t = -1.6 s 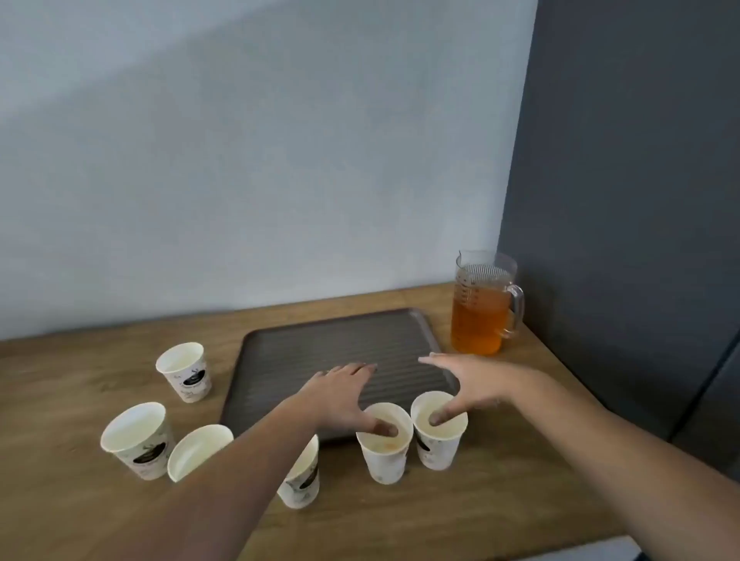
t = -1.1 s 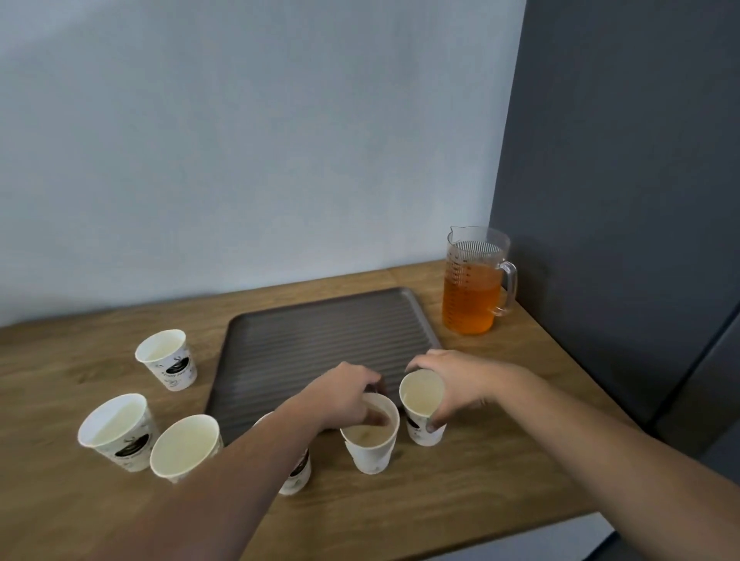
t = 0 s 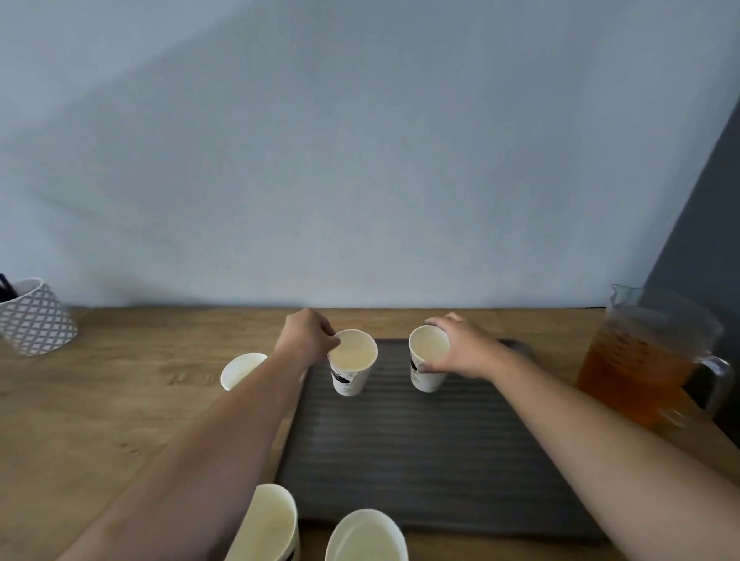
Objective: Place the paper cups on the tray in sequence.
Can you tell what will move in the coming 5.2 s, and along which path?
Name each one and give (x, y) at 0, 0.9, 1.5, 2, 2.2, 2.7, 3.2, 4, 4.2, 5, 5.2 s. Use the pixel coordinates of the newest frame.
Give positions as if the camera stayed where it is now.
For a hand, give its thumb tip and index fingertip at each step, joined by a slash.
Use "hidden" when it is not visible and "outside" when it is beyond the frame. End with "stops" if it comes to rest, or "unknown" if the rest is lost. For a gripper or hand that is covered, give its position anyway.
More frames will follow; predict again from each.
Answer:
white printed paper cup: (367, 540) (367, 540) (365, 539) (412, 455) (461, 396) (493, 357) stops
white printed paper cup: (267, 529) (267, 529) (270, 544) (307, 471) (342, 432) (352, 420) stops
white printed paper cup: (192, 485) (192, 485) (192, 485) (192, 485) (192, 485) (192, 485) (192, 485) (193, 471) (191, 469) (382, 358) (435, 391)
white printed paper cup: (243, 372) (243, 372) (243, 372) (243, 372) (243, 372) (243, 372) (243, 372) (250, 385) (248, 386) (454, 335) (508, 373)
left hand: (335, 341)/(335, 342) (319, 345)/(309, 338) outside/(286, 469) (326, 473)/(322, 404) (364, 434)/(356, 376) (372, 425)/(362, 373) (369, 424)/(356, 361) (224, 489)/(209, 414) (218, 479)/(206, 416) (407, 367)/(381, 302) (455, 397)/(431, 335)
right hand: (414, 368)/(424, 317) (375, 360)/(381, 314) outside/(328, 509) (414, 501)/(388, 419) (453, 419)/(445, 354) (479, 360)/(499, 322) (462, 347)/(481, 308) (237, 392)/(250, 340) (231, 402)/(240, 349) (434, 345)/(443, 283) (490, 385)/(496, 321)

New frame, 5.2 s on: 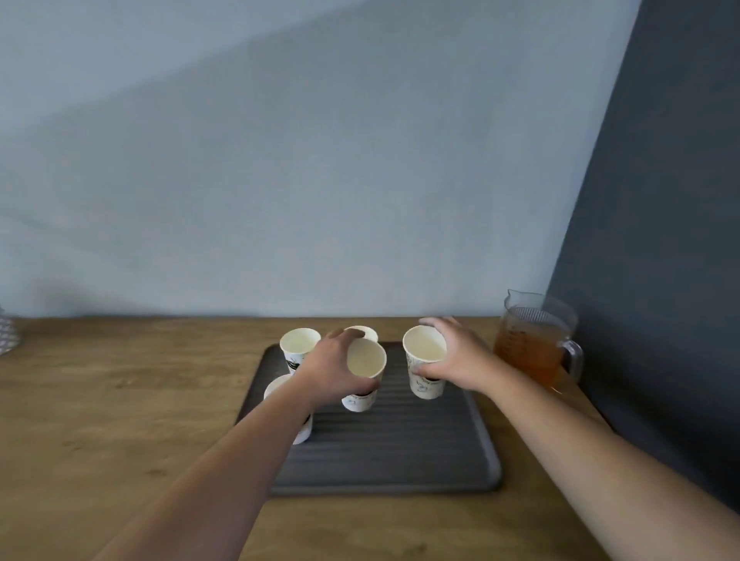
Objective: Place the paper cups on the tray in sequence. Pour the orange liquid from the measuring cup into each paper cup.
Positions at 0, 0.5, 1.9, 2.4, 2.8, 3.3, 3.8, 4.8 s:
white printed paper cup: (299, 348) (299, 348) (299, 348) (299, 348) (299, 348) (299, 348) (299, 348) (307, 321)
white printed paper cup: (363, 374) (372, 411) hidden (376, 414) stops
white printed paper cup: (425, 361) (433, 409) stops
clear measuring jug with handle: (534, 340) (534, 340) (534, 340) (537, 347) (531, 303) (431, 266) (386, 285) (377, 300)
left hand: (380, 379)/(364, 331) (388, 415)/(372, 373) (513, 355)/(489, 312) (529, 357)/(509, 329) (525, 313)/(496, 280) (421, 271)/(394, 234) (311, 349)/(282, 306) (319, 326)/(301, 302)
right hand: (410, 369)/(418, 320) (419, 421)/(426, 369) (564, 351)/(566, 357) (567, 337)/(567, 364) (577, 278)/(573, 305) (478, 215)/(497, 239) (422, 236)/(440, 254) (393, 243)/(416, 261)

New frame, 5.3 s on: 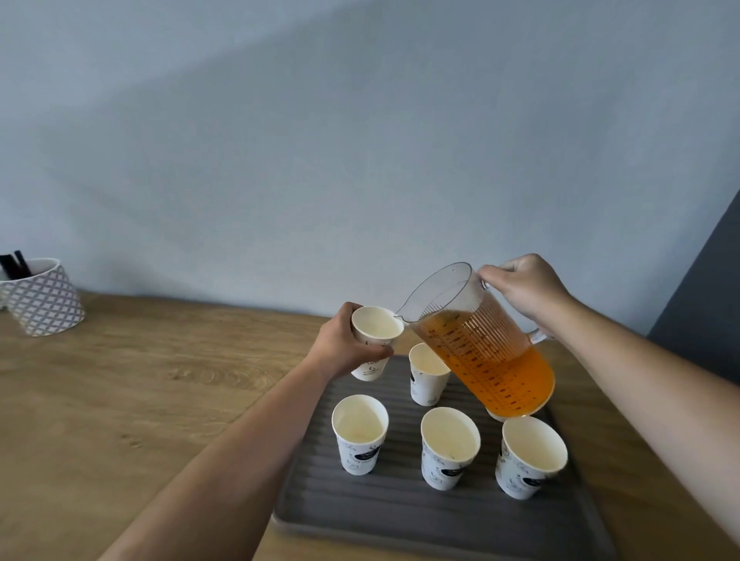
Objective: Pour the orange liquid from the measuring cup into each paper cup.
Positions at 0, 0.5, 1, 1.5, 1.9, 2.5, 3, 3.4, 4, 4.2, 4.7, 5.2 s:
white printed paper cup: (375, 342) (375, 344) (368, 339) (368, 341) (370, 345) (369, 346) (368, 344) (370, 339) (370, 350) (375, 355) (390, 356) (390, 356)
clear measuring jug with handle: (479, 342) (480, 344) (472, 333) (473, 326) (474, 327) (474, 330) (474, 329) (474, 322) (491, 296) (493, 299) (503, 298) (548, 312)
left hand: (391, 348)/(368, 316) (391, 353)/(370, 320) (387, 348)/(366, 318) (387, 351)/(366, 320) (389, 356)/(368, 323) (387, 359)/(367, 325) (388, 358)/(367, 324) (387, 349)/(366, 320) (381, 364)/(359, 334) (385, 372)/(361, 343) (425, 364)/(402, 308) (446, 374)/(431, 336)
right hand: (477, 272)/(518, 282) (470, 275)/(505, 284) (454, 267)/(486, 272) (454, 261)/(486, 269) (455, 263)/(487, 269) (455, 268)/(488, 271) (454, 267)/(487, 272) (465, 260)/(498, 264) (523, 235)/(544, 250) (528, 241)/(548, 254) (542, 242)/(562, 255) (589, 248)/(615, 267)

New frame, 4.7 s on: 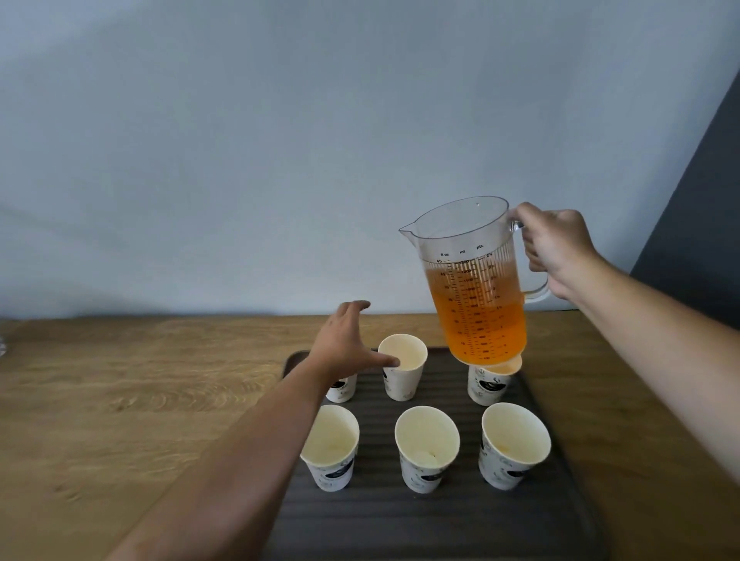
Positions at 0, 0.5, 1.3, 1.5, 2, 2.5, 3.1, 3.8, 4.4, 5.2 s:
white printed paper cup: (402, 367) (413, 358) (419, 345) (419, 346) (428, 351) (429, 356) (429, 364) (434, 369) (439, 369) (445, 367)
clear measuring jug with handle: (473, 282) (522, 293) (538, 322) (542, 327) (554, 330) (555, 329) (556, 329) (558, 331) (554, 332) (588, 331)
left hand: (397, 361)/(368, 300) (421, 368)/(403, 326) (431, 349)/(409, 307) (431, 350)/(407, 308) (438, 356)/(416, 313) (442, 364)/(413, 315) (441, 369)/(410, 319) (444, 373)/(412, 321) (446, 369)/(415, 322) (440, 373)/(407, 336)
right hand: (510, 215)/(533, 228) (562, 218)/(591, 237) (524, 238)/(576, 247) (523, 247)/(572, 255) (523, 254)/(570, 263) (519, 256)/(565, 269) (516, 257)/(566, 271) (521, 259)/(568, 272) (527, 256)/(573, 268) (635, 265)/(657, 286)

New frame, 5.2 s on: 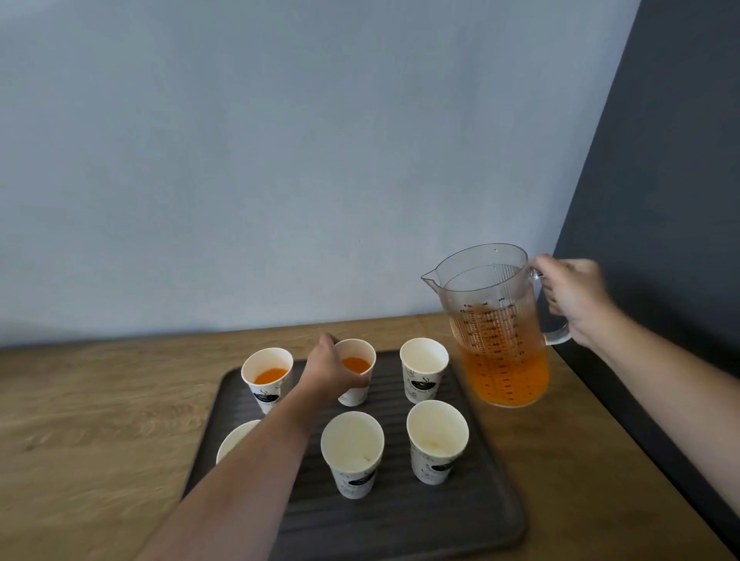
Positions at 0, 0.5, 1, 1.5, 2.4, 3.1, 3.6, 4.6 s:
clear measuring jug with handle: (494, 326) (507, 332) (532, 353) (529, 353) (526, 351) (528, 349) stops
left hand: (371, 378)/(340, 344) (398, 370)/(373, 308) (439, 372)/(422, 332) stops
right hand: (528, 263)/(544, 281) (540, 268)/(560, 287) (544, 292)/(554, 316) (515, 295)/(544, 315) (498, 299)/(533, 306) (499, 296)/(531, 304) stops

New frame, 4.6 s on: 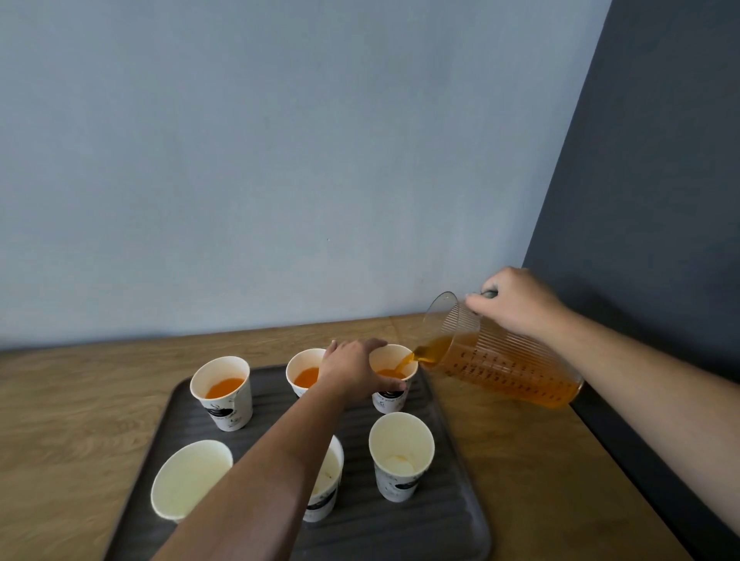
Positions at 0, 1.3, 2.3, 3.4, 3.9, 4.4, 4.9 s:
clear measuring jug with handle: (498, 354) (533, 408) (540, 457) (541, 450) stops
left hand: (406, 379)/(386, 339) (413, 483)/(391, 390) (414, 472)/(393, 403) stops
right hand: (465, 298)/(498, 306) (548, 317)/(581, 350) (495, 375)/(551, 400) (486, 367)/(542, 391) (490, 365)/(544, 392) (487, 364)/(540, 391) (494, 366)/(549, 390)

